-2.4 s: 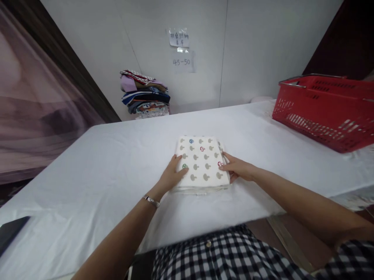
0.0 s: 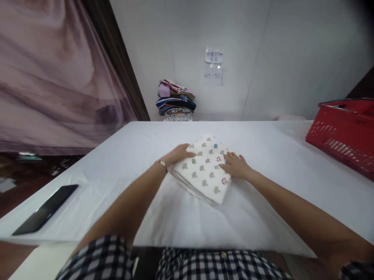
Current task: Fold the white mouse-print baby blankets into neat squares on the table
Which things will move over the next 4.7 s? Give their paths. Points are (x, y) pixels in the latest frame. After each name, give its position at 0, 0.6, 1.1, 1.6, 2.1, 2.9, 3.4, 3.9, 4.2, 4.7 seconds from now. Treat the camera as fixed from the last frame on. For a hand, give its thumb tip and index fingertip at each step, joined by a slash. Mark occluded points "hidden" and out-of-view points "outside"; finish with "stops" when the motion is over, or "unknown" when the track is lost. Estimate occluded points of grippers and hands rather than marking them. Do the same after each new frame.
folded white mushroom-print blanket: (203, 169) (191, 164) (193, 163) (193, 163) (195, 164) stops
left hand: (195, 156)/(192, 151) (171, 175)/(175, 167) (178, 184)/(183, 177) (181, 191)/(186, 180) (184, 197)/(190, 183) (172, 175)/(172, 173) (159, 164)/(161, 160) (160, 163)/(164, 161) (155, 167)/(160, 161) (164, 170)/(171, 163)
right hand: (221, 165)/(222, 158) (224, 166)/(214, 157) (224, 153)/(222, 155) (223, 154)/(223, 159) (222, 155)/(222, 154) stops

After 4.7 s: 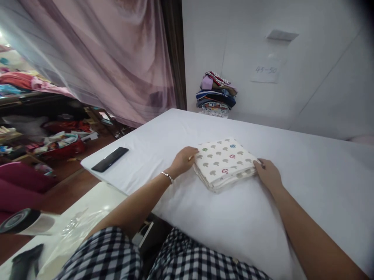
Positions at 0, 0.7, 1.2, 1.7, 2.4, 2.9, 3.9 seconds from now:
folded white mushroom-print blanket: (224, 163) (220, 160) (218, 159) (219, 161) (218, 163) (216, 159) (215, 158)
left hand: (191, 158)/(199, 154) (210, 188)/(224, 178) (220, 196)/(229, 183) (221, 203)/(229, 184) (197, 149)/(191, 146) (212, 141)/(211, 136) (235, 177)/(236, 175)
right hand: (256, 162)/(256, 160) (252, 172)/(241, 165) (237, 154)/(238, 146) (220, 155)/(225, 146) (242, 155)/(246, 155) (244, 167)/(240, 171) (240, 183)/(243, 167)

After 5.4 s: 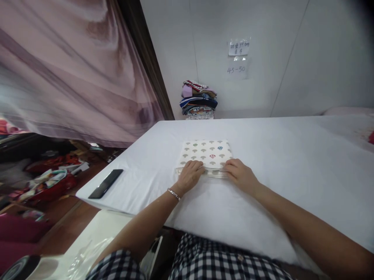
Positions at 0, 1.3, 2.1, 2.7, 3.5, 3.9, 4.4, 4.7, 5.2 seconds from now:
left hand: (201, 170)/(203, 171) (206, 170)/(209, 169) (204, 172)/(206, 172) (183, 174)/(186, 172) (182, 171)/(184, 170) (182, 175)/(184, 172) (189, 176)/(196, 168) (180, 175)/(192, 166) (178, 175)/(192, 165)
right hand: (228, 170)/(224, 170) (223, 172)/(221, 171) (229, 174)/(226, 176) (230, 175)/(225, 175) (230, 176)/(225, 176) (230, 177)/(225, 177) (228, 178)/(219, 175) (234, 178)/(222, 173) (233, 173)/(220, 167)

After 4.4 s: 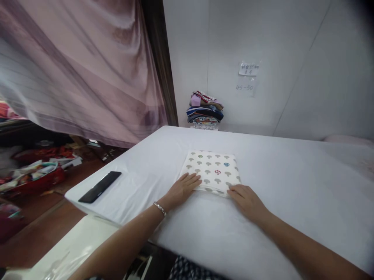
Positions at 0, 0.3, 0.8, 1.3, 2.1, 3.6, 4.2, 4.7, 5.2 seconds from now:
folded white mushroom-print blanket: (210, 172) (211, 171) (211, 171) (212, 170) (224, 157) (231, 193) (230, 192) stops
left hand: (193, 189)/(201, 181) (183, 186)/(197, 178) (181, 187)/(198, 177) (184, 186)/(196, 175) (190, 159)/(198, 143) (199, 166)/(197, 163) (198, 193)/(194, 202) (203, 199)/(195, 204) (203, 202)/(196, 208)
right hand: (236, 197)/(226, 192) (241, 198)/(229, 191) (241, 192)/(228, 184) (240, 192)/(228, 182) (252, 151)/(252, 136) (237, 160)/(239, 160) (257, 179)/(257, 181) (257, 188)/(258, 185) (258, 188)/(257, 182)

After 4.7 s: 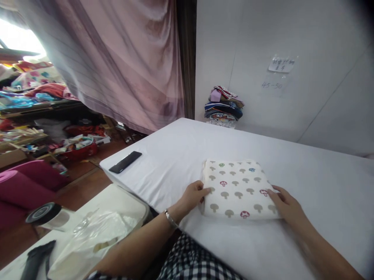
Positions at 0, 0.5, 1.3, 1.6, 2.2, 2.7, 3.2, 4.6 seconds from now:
left hand: (212, 189)/(203, 192) (212, 191)/(204, 195) (209, 170)/(205, 168) (210, 164)/(206, 166) (224, 176)/(219, 163) (204, 176)/(203, 180) (211, 213)/(204, 210) (207, 202)/(204, 199)
right hand: (269, 191)/(270, 188) (270, 191)/(269, 186) (260, 176)/(262, 171) (258, 168)/(263, 164) (245, 171)/(246, 163) (273, 184)/(271, 181) (275, 199)/(274, 194) (278, 201)/(276, 188)

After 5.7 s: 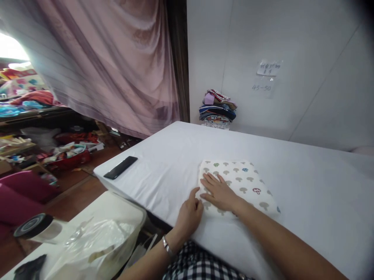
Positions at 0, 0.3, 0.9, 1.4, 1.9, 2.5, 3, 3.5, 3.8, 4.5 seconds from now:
folded white mushroom-print blanket: (235, 188) (234, 188) (230, 190) (232, 189) (232, 187) (231, 182) stops
left hand: (200, 202)/(200, 189) (198, 189)/(202, 182) (217, 176)/(213, 166) (209, 170)/(203, 163) (208, 165)/(204, 166) (204, 166)/(200, 169) (205, 177)/(196, 169) (199, 195)/(193, 197) (197, 189)/(194, 198) (197, 191)/(195, 199)
right hand: (201, 194)/(200, 180) (202, 194)/(200, 179) (236, 173)/(237, 165) (257, 173)/(258, 169) (255, 173)/(252, 176) (263, 183)/(257, 187) (259, 190)/(264, 185) (264, 204)/(264, 204) (264, 209)/(271, 217) (264, 211)/(275, 222)

